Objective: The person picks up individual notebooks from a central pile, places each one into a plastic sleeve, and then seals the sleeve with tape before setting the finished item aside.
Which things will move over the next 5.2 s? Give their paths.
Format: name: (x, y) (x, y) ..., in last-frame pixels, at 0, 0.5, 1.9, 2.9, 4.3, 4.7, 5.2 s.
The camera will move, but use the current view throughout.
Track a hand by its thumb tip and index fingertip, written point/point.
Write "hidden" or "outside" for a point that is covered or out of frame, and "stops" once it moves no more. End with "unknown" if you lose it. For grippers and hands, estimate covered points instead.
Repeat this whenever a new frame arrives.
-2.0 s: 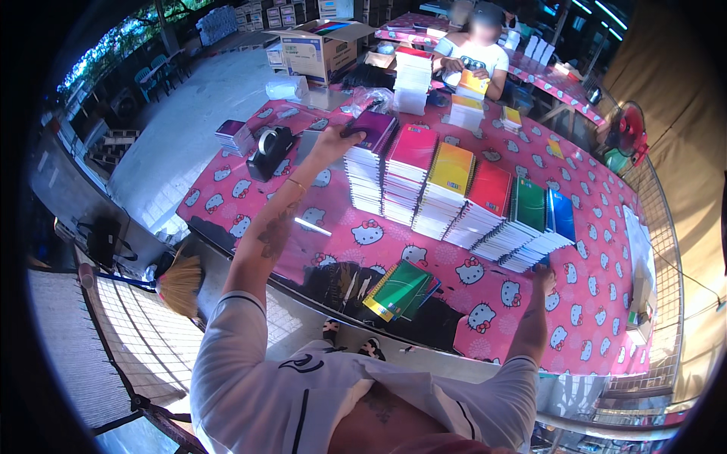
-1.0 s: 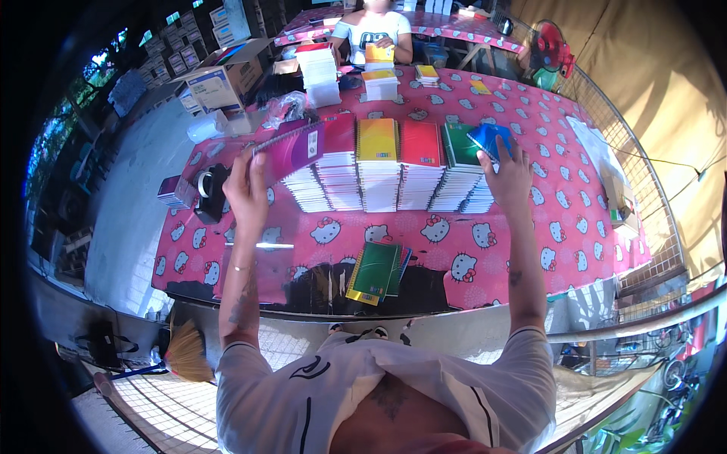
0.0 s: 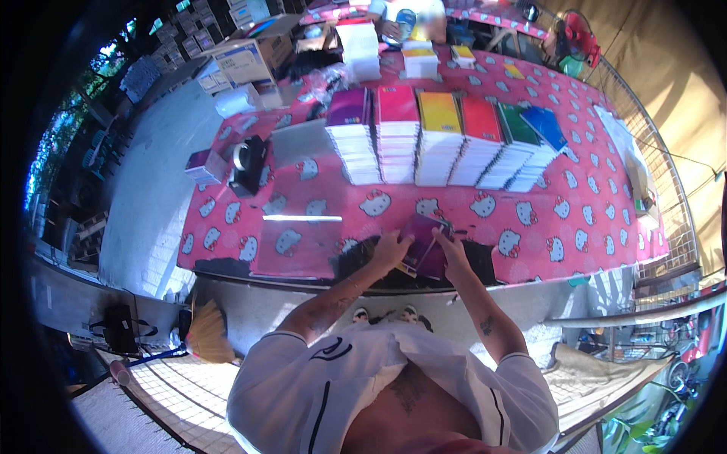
bundle of small spiral notebooks: (418, 252) (410, 263) (401, 246) (308, 224) (301, 211) stops
clear plastic sleeve: (298, 245) (298, 245) (298, 245) (298, 245) (300, 237) (299, 217) (306, 205)
left hand: (413, 239)/(407, 236) (393, 280)/(401, 249) (393, 264)/(390, 231) (301, 213)/(303, 219) (280, 258)/(283, 253) (275, 207)/(277, 205) (311, 180)/(312, 180)
right hand: (434, 233)/(439, 232) (437, 236)/(418, 238) (390, 263)/(411, 233) (324, 227)/(326, 222) (316, 257)/(316, 252) (291, 247)/(290, 228) (290, 247)/(290, 224)

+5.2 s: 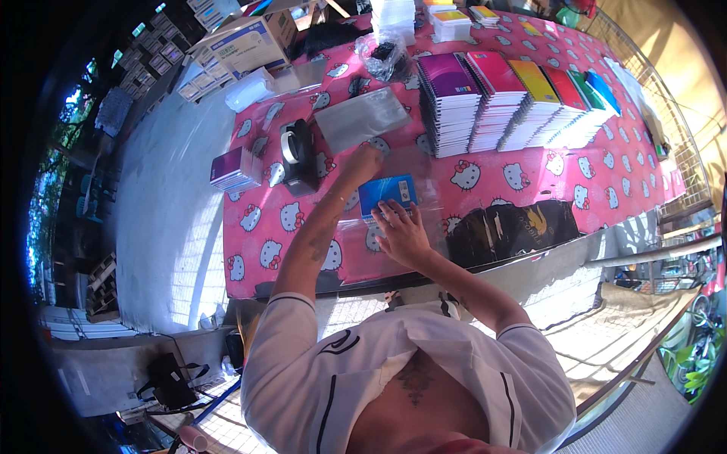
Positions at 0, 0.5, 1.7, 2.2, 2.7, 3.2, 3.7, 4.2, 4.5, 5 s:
left hand: (379, 160)/(380, 159) (386, 164)/(386, 156) (392, 204)/(391, 194) (295, 181)/(291, 175) (290, 188)/(289, 193) (389, 198)/(372, 208) (397, 213)/(393, 199) (286, 179)/(278, 176) (295, 182)/(298, 182) (296, 187)/(299, 187)
right hand: (380, 239)/(376, 213) (387, 236)/(379, 212) (404, 212)/(396, 189) (409, 215)/(401, 197) (410, 216)/(403, 198) (405, 217)/(402, 201) (387, 153)/(393, 167) (404, 198)/(402, 189) (389, 202)/(384, 188) (383, 208)/(377, 188)

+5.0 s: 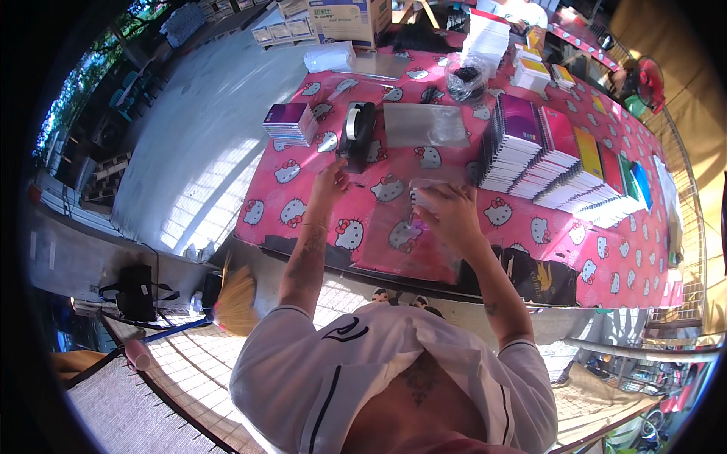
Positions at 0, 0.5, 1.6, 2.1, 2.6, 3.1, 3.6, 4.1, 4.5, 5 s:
left hand: (341, 161)/(343, 163) (331, 163)/(325, 163) (436, 193)/(444, 170) (420, 212)/(429, 190) (426, 194)/(426, 185) (413, 211)/(420, 195) (423, 183)/(416, 166) (339, 162)/(341, 163) (430, 191)/(429, 184) (439, 190)/(434, 164)
right hand: (421, 210)/(423, 190) (413, 211)/(416, 193) (435, 203)/(432, 181) (440, 211)/(435, 197) (436, 203)/(440, 187) (432, 209)/(438, 203) (439, 199)/(446, 184) (436, 199)/(444, 186) (437, 199)/(446, 186) (457, 197)/(459, 191)

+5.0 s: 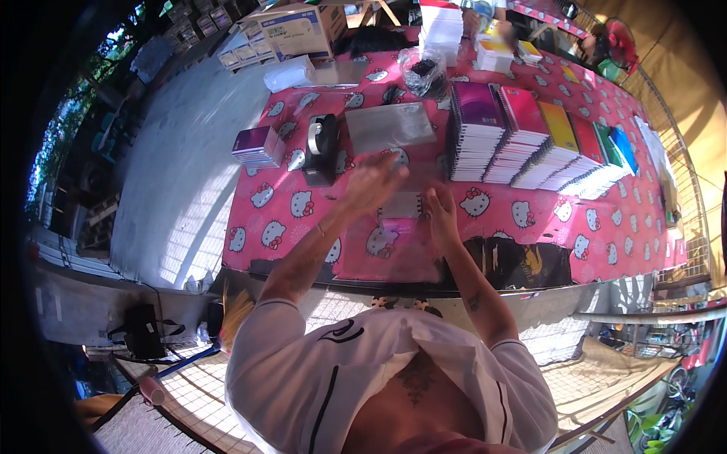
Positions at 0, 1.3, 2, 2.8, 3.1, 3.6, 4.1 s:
bundle of small spiral notebooks: (402, 207) (404, 208) (387, 211) (402, 210) (398, 215) (390, 212) (397, 211)
clear plastic sleeve: (402, 204) (400, 205) (382, 209) (401, 207) (397, 213) (388, 208) (396, 203)
left hand: (406, 191)/(397, 166) (313, 168)/(315, 168) (375, 200)/(382, 194) (381, 201)/(386, 197) (413, 184)/(417, 180) (356, 212)/(365, 199) (368, 208)/(374, 203)
right hand: (426, 194)/(428, 188) (399, 223)/(396, 207) (378, 218)/(384, 204) (411, 213)/(407, 198) (392, 216)/(388, 201) (378, 227)/(381, 210) (401, 179)/(400, 169)

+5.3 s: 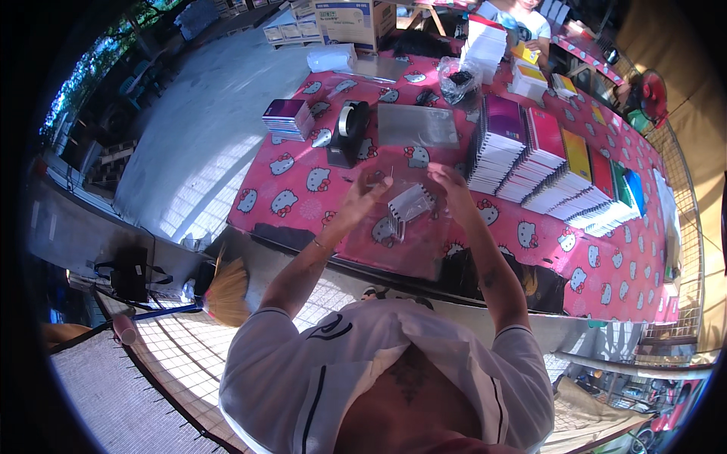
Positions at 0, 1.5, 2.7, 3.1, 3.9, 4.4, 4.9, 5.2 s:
bundle of small spiral notebooks: (410, 204) (408, 216) (414, 211) (411, 213) (411, 206) (278, 107) (286, 103) (286, 103)
clear plastic sleeve: (410, 197) (408, 213) (414, 208) (412, 211) (414, 206) (278, 107) (286, 103) (286, 103)
left hand: (388, 182)/(381, 169) (407, 217)/(412, 195) (332, 151)/(334, 151) (379, 178)/(377, 173) (390, 219)/(380, 191) (274, 104)/(269, 126) (349, 79)/(331, 72) (612, 209)/(613, 187)
right hand: (429, 180)/(424, 173) (414, 221)/(414, 210) (422, 210)/(430, 196) (421, 210)/(431, 195) (454, 201)/(441, 192) (453, 225)/(452, 221) (571, 228)/(585, 216) (635, 215)/(641, 203)

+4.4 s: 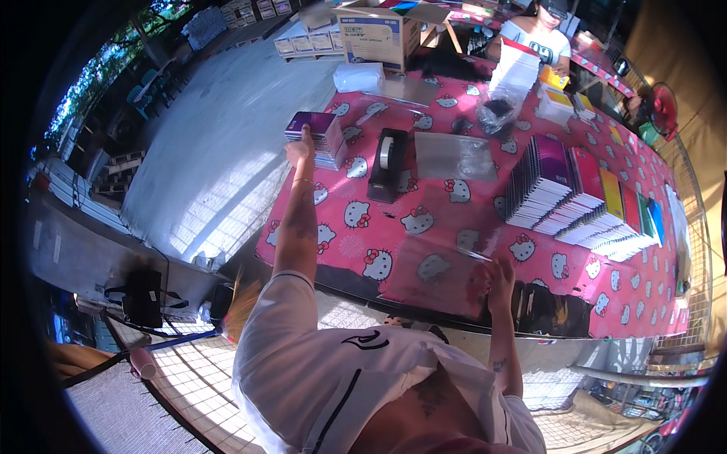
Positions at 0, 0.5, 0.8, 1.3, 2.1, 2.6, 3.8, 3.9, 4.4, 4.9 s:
bundle of small spiral notebooks: (311, 127) (328, 128) stops
clear plastic sleeve: (311, 127) (328, 128) stops
blue spiral notebook: (657, 220) (657, 220) (657, 223) (604, 254) (573, 299) (573, 299) (573, 299) (573, 299) hidden hidden
red spiral notebook: (630, 205) (630, 205) (630, 205) (630, 205) (620, 253) (572, 295) (565, 309) (565, 309) hidden hidden
yellow spiral notebook: (612, 193) (612, 193) (612, 193) (612, 193) (637, 235) (578, 302) (666, 325) stops
pink spiral notebook: (587, 175) (587, 175) (587, 175) (587, 175) (592, 205) (564, 269) (557, 263) (573, 269) (602, 301) (602, 301)
pink spiral notebook: hidden hidden hidden hidden (584, 174) (584, 174) (613, 239) (598, 245) (596, 308) (597, 308)
left hand: (306, 124)/(300, 147) (405, 110)/(384, 99) (641, 249)/(643, 228) (606, 262)/(605, 242) (605, 244)/(617, 236) (556, 308)/(564, 297) (597, 236)/(594, 225) (579, 246)/(576, 235) (590, 300)/(599, 284) (634, 230)/(636, 216)
right hand: (496, 261)/(494, 257) (602, 263)/(615, 252) (656, 247)/(662, 235) (648, 259)/(653, 250) (618, 273)/(625, 262) (574, 286)/(579, 274) (548, 258)/(545, 243) (560, 266)/(560, 257) (619, 264)/(626, 251) (644, 240)/(648, 228)

